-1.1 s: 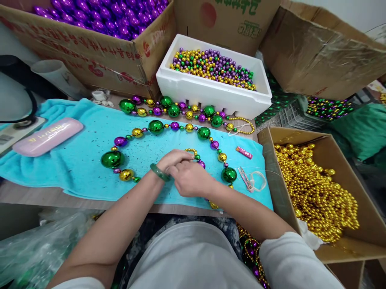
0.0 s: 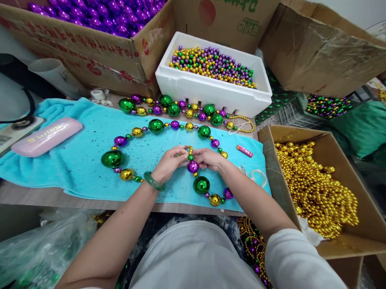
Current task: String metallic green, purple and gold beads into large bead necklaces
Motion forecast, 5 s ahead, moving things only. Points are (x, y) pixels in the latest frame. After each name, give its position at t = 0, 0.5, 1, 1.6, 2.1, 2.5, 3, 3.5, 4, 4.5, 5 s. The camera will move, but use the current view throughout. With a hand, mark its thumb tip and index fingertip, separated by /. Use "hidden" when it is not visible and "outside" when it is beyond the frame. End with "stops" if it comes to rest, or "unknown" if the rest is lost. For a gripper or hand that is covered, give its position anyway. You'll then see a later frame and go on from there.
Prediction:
left hand: (193, 156)/(189, 157) (190, 157)/(192, 159) (187, 157)/(191, 160) (180, 160)/(182, 164) (178, 152)/(176, 154) (187, 151)/(184, 155) (189, 150)/(188, 153) (197, 151)/(196, 146) (200, 148)/(197, 151) (199, 148)/(196, 150) (195, 151)/(196, 146)
right hand: (192, 164)/(188, 159) (194, 159)/(196, 158) (199, 154)/(202, 154) (204, 156)/(201, 157) (205, 154)/(204, 155) (206, 154)/(203, 155) (215, 147)/(213, 148) (202, 143)/(200, 144) (196, 140)/(191, 139) (199, 151)/(199, 152) (197, 149)/(193, 149)

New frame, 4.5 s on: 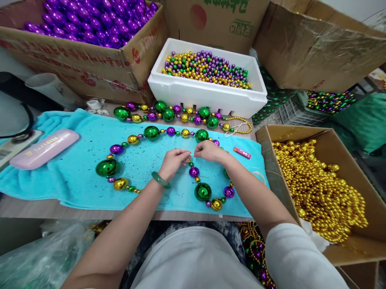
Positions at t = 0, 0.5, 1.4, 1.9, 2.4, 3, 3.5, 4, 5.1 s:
left hand: (193, 152)/(191, 154) (190, 156)/(191, 150) (186, 157)/(190, 157) (178, 164)/(181, 165) (183, 149)/(186, 150) (186, 155)/(188, 160) (192, 152)/(192, 154) (196, 155)/(195, 154) (191, 155)/(194, 148)
right hand: (195, 156)/(195, 156) (193, 153)/(189, 153) (198, 156)/(196, 157) (214, 157)/(210, 156) (197, 151)/(199, 152) (198, 155)/(200, 154) (205, 150)/(201, 151) (197, 147)/(195, 149) (195, 153)/(191, 153)

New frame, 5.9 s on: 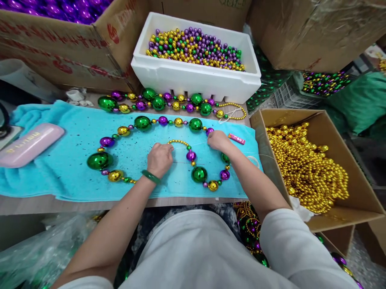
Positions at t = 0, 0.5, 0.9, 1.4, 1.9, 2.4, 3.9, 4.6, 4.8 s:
large green, purple and gold bead necklace: (191, 156) (190, 158) (189, 160) (188, 156) (199, 158) (192, 158) (195, 163) (195, 168) (195, 168)
small scissors with pale handles: (253, 161) (253, 161) (253, 161) (253, 161) (247, 165) (242, 167) (205, 160) (207, 167) (208, 167)
left hand: (172, 149)/(175, 150) (175, 135)/(179, 136) (180, 142)/(182, 147) (181, 132)/(186, 134) (195, 146)/(194, 146) (189, 147)/(185, 147) (195, 145)/(194, 149) (197, 149)/(196, 152) (198, 150)/(197, 152)
right hand: (210, 143)/(206, 144) (192, 135)/(194, 135) (193, 143)/(195, 141) (179, 148)/(179, 145) (181, 133)/(183, 136) (244, 162)/(243, 164) (200, 157)/(196, 158) stops

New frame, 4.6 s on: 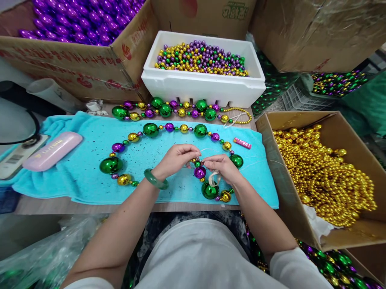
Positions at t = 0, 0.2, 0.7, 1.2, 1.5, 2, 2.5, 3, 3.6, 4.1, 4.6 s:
large green, purple and gold bead necklace: (200, 173) (200, 173) (200, 173) (197, 176) (199, 178) (200, 174) (191, 170) (187, 168) (200, 168) (203, 176) (192, 174)
small scissors with pale handles: (210, 172) (211, 172) (213, 171) (220, 169) (224, 164) (282, 219) (257, 177) (260, 172) stops
pink lighter: (242, 143) (242, 143) (242, 143) (242, 143) (242, 143) (242, 143) (242, 143) (240, 140) (221, 152) (210, 155) (208, 154)
left hand: (202, 154)/(200, 157) (202, 155)/(201, 157) (202, 154)/(201, 156) (203, 153)/(201, 156) (207, 156)/(205, 158) (192, 164)/(201, 158) (180, 165)/(183, 163) (176, 164)/(175, 161) (195, 162)/(193, 162) (202, 167)/(197, 165) (197, 163)/(195, 161)
right hand: (203, 164)/(201, 164) (204, 163)/(201, 164) (203, 163)/(202, 165) (207, 161)/(207, 156) (207, 154)/(209, 157) (261, 205)/(263, 207) (239, 165)/(238, 163) (239, 143)/(239, 140) (204, 162)/(204, 154) (199, 160)/(212, 164) (197, 157)/(201, 161)

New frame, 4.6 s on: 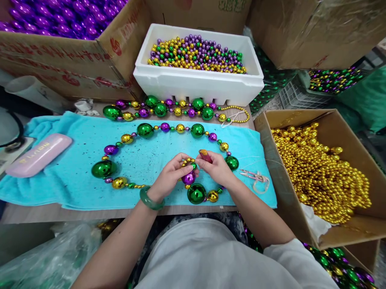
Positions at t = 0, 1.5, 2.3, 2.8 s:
large green, purple and gold bead necklace: (189, 177) (192, 182) (193, 182) (194, 172)
pink lighter: (206, 157) (208, 165) (209, 164) (247, 139)
right hand: (194, 160)/(198, 163) (205, 158)/(204, 172) (203, 160)/(206, 172) (239, 136)/(238, 138)

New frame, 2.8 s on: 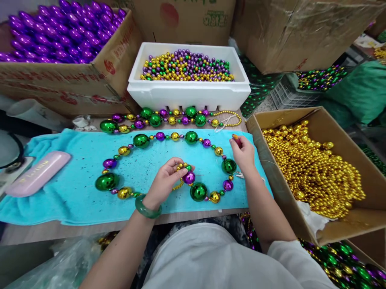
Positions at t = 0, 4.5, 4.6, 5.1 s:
large green, purple and gold bead necklace: (189, 177) outside outside hidden
left hand: (189, 168)/(184, 166) outside/(298, 281) (286, 273)/(283, 267) (190, 198)/(194, 198)
right hand: (230, 139)/(230, 141) (282, 274)/(279, 267) (278, 266)/(275, 259) (242, 173)/(238, 173)

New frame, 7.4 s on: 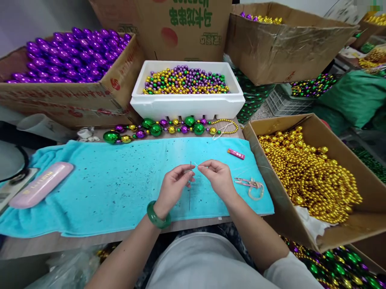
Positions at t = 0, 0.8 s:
long thin beading needle: (191, 183) (194, 175)
right hand: (199, 166)/(199, 170) (199, 175)/(201, 176)

